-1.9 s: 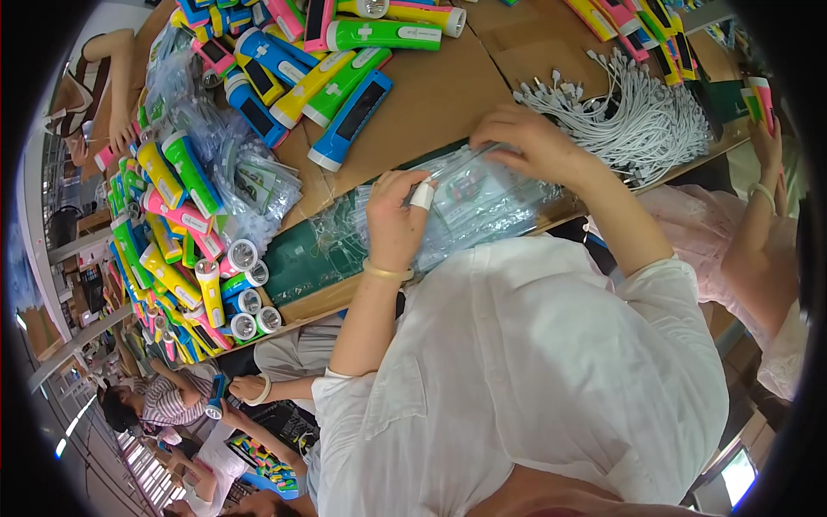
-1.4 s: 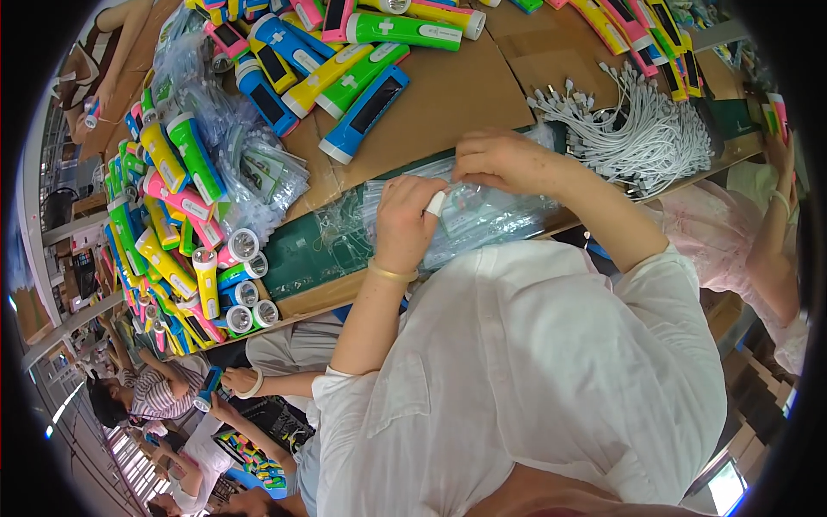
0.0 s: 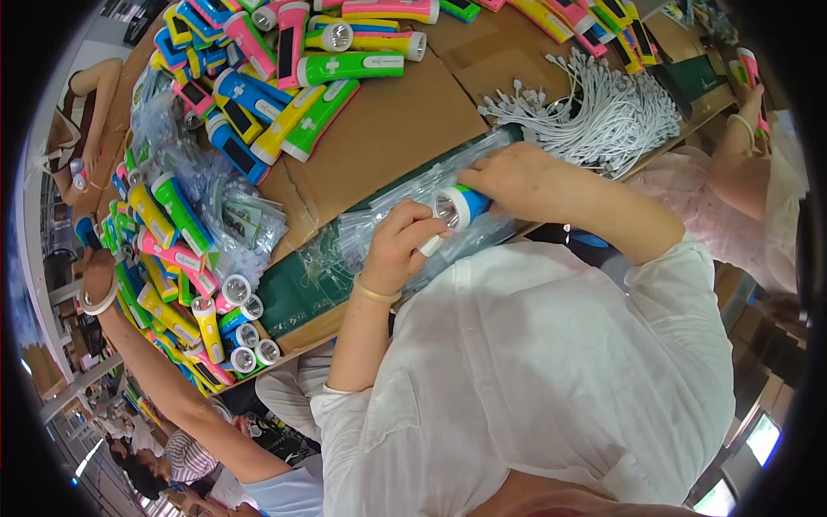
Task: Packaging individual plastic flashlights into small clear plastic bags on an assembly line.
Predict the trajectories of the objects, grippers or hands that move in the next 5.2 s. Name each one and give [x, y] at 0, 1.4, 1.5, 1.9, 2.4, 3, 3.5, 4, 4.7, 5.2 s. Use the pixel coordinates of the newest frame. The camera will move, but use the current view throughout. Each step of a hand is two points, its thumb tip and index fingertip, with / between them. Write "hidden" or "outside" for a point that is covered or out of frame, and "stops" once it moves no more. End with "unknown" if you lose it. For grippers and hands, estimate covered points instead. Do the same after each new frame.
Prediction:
blue and green flashlight: [468, 203] [478, 200] [475, 201] [461, 228] [479, 208] [477, 226] [504, 156] hidden hidden hidden
clear plastic bag: [472, 224] [473, 198] [470, 197] [458, 223] [460, 214] [472, 216] [481, 158] hidden hidden hidden
clear plastic bag: hidden hidden hidden hidden hidden hidden hidden [468, 203] [445, 218] [446, 232]
short white charging cable: hidden [474, 170] [466, 174] [428, 210] hidden hidden hidden hidden hidden hidden
left hand: [439, 236]/[441, 227] [434, 223]/[427, 218] [420, 222]/[412, 216] [416, 230]/[411, 224] [397, 239]/[397, 232] [436, 202]/[437, 188] [409, 214]/[408, 196] [417, 222]/[419, 208] [400, 232]/[402, 221] [392, 232]/[386, 223]
right hand: [497, 208]/[477, 183] [522, 151]/[535, 158] [514, 167]/[527, 167] [440, 230]/[431, 206] [514, 171]/[516, 161] [517, 184]/[514, 175] [544, 59]/[537, 62] outside [454, 189]/[450, 181] [428, 211]/[409, 214]

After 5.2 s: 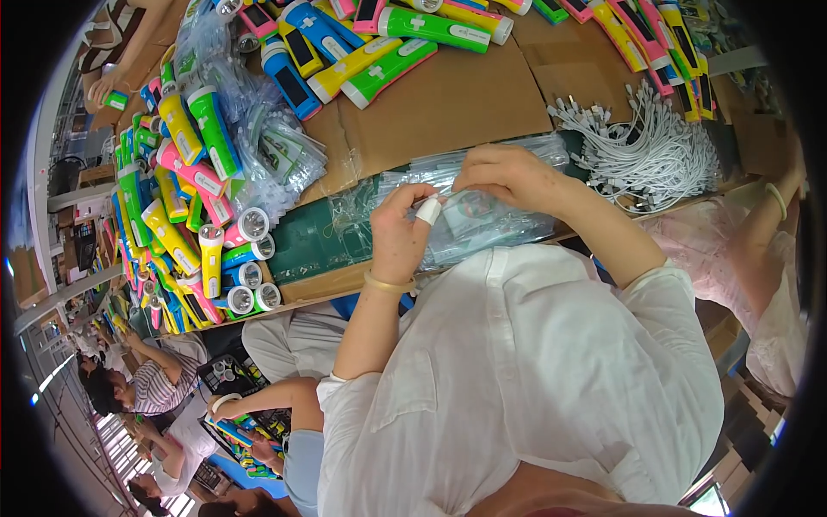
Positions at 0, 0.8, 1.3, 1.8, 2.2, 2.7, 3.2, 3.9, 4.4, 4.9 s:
green and pink flashlight: [389, 72] [375, 84] [501, 114] [502, 220] [528, 205] [529, 203] [528, 204] [528, 204] [509, 223] [516, 211]
clear plastic bag: [488, 217] [506, 207] [502, 207] [504, 228] [517, 200] [518, 199] [515, 198] [515, 198] [507, 215] [506, 202]
short white charging cable: hidden hidden hidden hidden hidden [641, 122] [537, 164] [522, 173] hidden hidden
left hand: [436, 202]/[432, 192] [468, 238]/[491, 232] [465, 217]/[471, 211] [484, 218]/[485, 213] [472, 208]/[476, 201] [479, 209]/[478, 198] [459, 210]/[451, 196] [458, 212]/[459, 202] [470, 216]/[475, 206] [467, 193]/[461, 179]
right hand: [477, 191]/[460, 189] [391, 77]/[369, 65] [500, 145]/[483, 92] [523, 210]/[511, 198] [607, 137]/[608, 136] [652, 121]/[645, 128] [576, 166]/[586, 173] [557, 172]/[566, 178] [494, 217]/[492, 202] [556, 190]/[558, 179]

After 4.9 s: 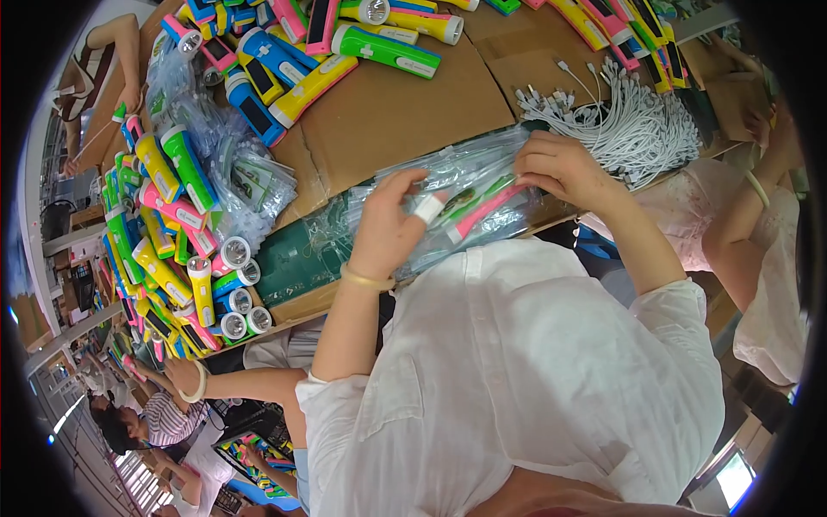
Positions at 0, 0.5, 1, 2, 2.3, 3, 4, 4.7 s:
green and pink flashlight: [482, 208] [540, 89] hidden hidden hidden hidden hidden hidden
clear plastic bag: [474, 200] [521, 70] hidden hidden hidden hidden hidden hidden
clear plastic bag: hidden [477, 181] [484, 181] [494, 165] [497, 170] [477, 181] [476, 194] [488, 189]
left hand: [432, 197]/[424, 184] [423, 183]/[425, 168] [456, 176]/[454, 168] [465, 154]/[473, 141] [469, 154]/[475, 143] [464, 155]/[462, 146] [455, 177]/[455, 163] [461, 202]/[460, 194]
right hand: [522, 182]/[523, 170] [592, 52]/[586, 52] [519, 41]/[509, 31] [492, 142]/[489, 131] [488, 150]/[483, 141] [481, 152]/[467, 136] [485, 176]/[480, 165] [495, 158]/[492, 153]

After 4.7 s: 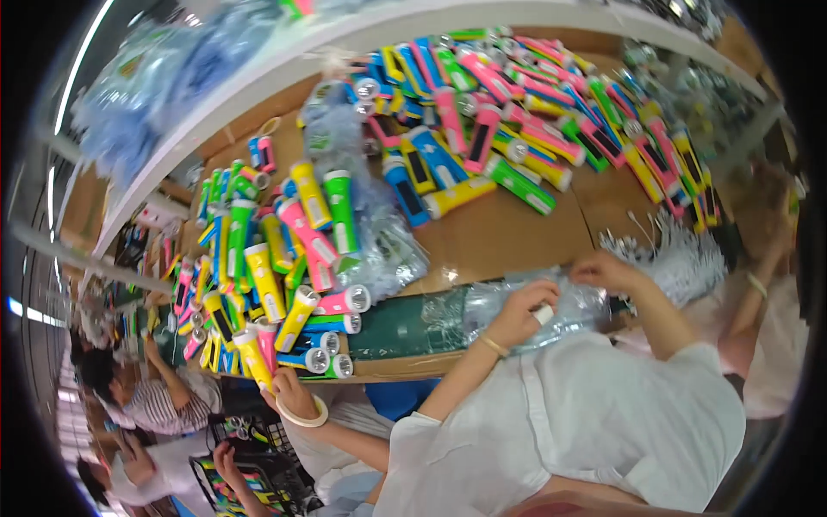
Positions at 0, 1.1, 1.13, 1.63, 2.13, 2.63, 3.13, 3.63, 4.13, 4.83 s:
yellow and pink flashlight: [543, 167] [598, 270] [595, 272] [572, 272] [565, 317] [587, 297] [591, 294] [573, 302] [573, 293] hidden
clear plastic bag: [569, 306] [573, 311] [574, 312] [570, 311] [570, 324] [574, 304] [575, 303] [562, 315] [555, 305] hidden
short white charging cable: hidden hidden hidden hidden hidden [656, 233] [587, 277] [554, 296] hidden hidden
left hand: [550, 313]/[551, 306] [538, 314]/[550, 305] [541, 316]/[553, 306] [536, 308]/[537, 301] [558, 316]/[560, 307] [541, 308]/[538, 298] [545, 315]/[543, 306] [529, 310]/[530, 300] [500, 297]/[499, 292] [545, 287]/[546, 276]
right hand: [574, 286]/[572, 282] [611, 266]/[595, 265] [607, 272]/[590, 270] [570, 299]/[562, 278] [566, 319]/[561, 311] [655, 235]/[652, 244] [611, 277]/[620, 282] [560, 303]/[565, 295] [593, 280]/[594, 278] [594, 228]/[590, 221]

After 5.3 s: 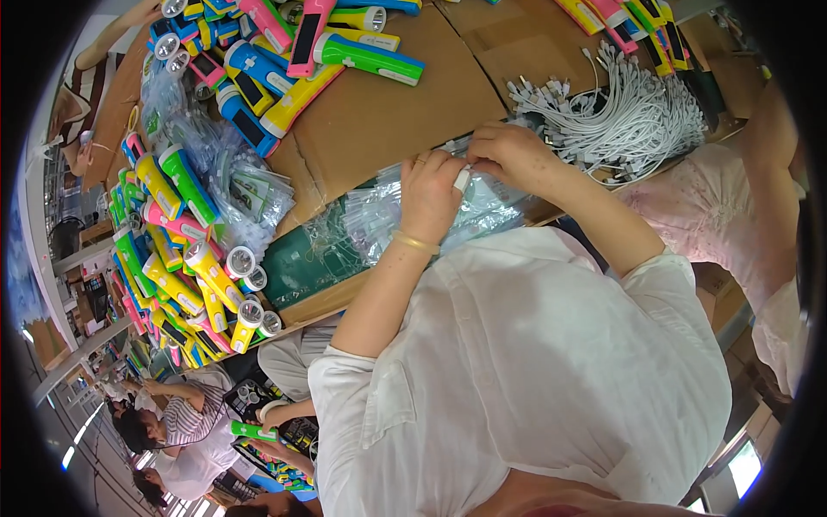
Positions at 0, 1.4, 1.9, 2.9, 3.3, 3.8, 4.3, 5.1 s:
green and blue flashlight: [370, 59] [390, 81] [419, 104] [480, 195] [494, 194] [491, 197] [472, 207] [501, 159]
clear plastic bag: [481, 196] [480, 197] [480, 198] [488, 211] [486, 194] [485, 195] [469, 209] [486, 154]
short white charging cable: hidden hidden hidden hidden hidden [512, 163] [461, 185] hidden
left hand: [456, 179]/[461, 165] [452, 222]/[460, 216] [451, 219]/[458, 213] [450, 207]/[452, 198] [443, 204]/[440, 196] [440, 209]/[434, 200] [415, 208]/[406, 200] [403, 194]/[402, 186]
right hand: [479, 168]/[478, 161] [409, 90]/[408, 61] [428, 123]/[418, 87] [492, 202]/[478, 183] [575, 117]/[576, 110] [543, 150]/[551, 159] [464, 194]/[462, 178] [541, 119]/[541, 117]

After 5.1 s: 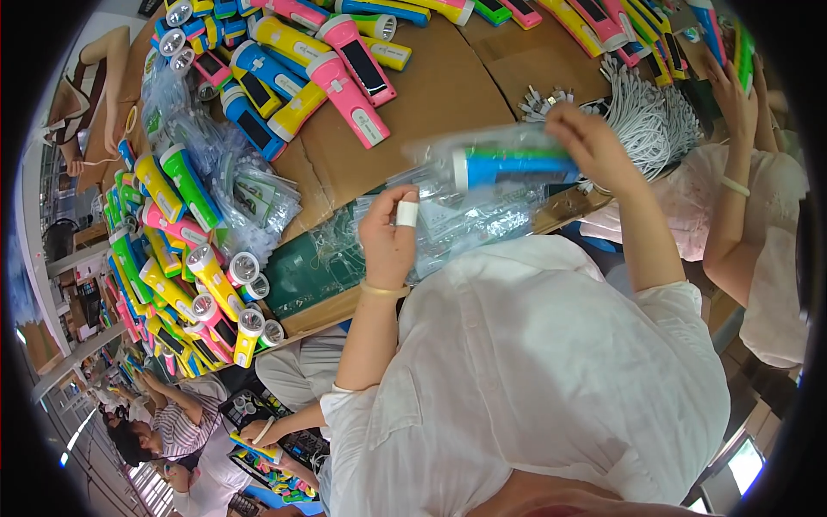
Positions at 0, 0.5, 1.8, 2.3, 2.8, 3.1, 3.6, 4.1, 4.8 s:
yellow flashlight with pink side: [437, 5] [437, 5] [437, 5] [458, 11] [515, 139] [498, 167] [487, 190] [503, 196] [498, 199]
clear plastic bag: [478, 217] [493, 188] [475, 211] [492, 198] [493, 206] [488, 214] [488, 217] [492, 200] [488, 202]
left hand: [413, 201]/[412, 193] [457, 168]/[454, 154] [424, 207]/[424, 197] [453, 226]/[466, 217] [445, 217]/[452, 208] [454, 220]/[459, 211] [446, 225]/[443, 219] [440, 208]/[438, 201] [442, 216]/[437, 211]

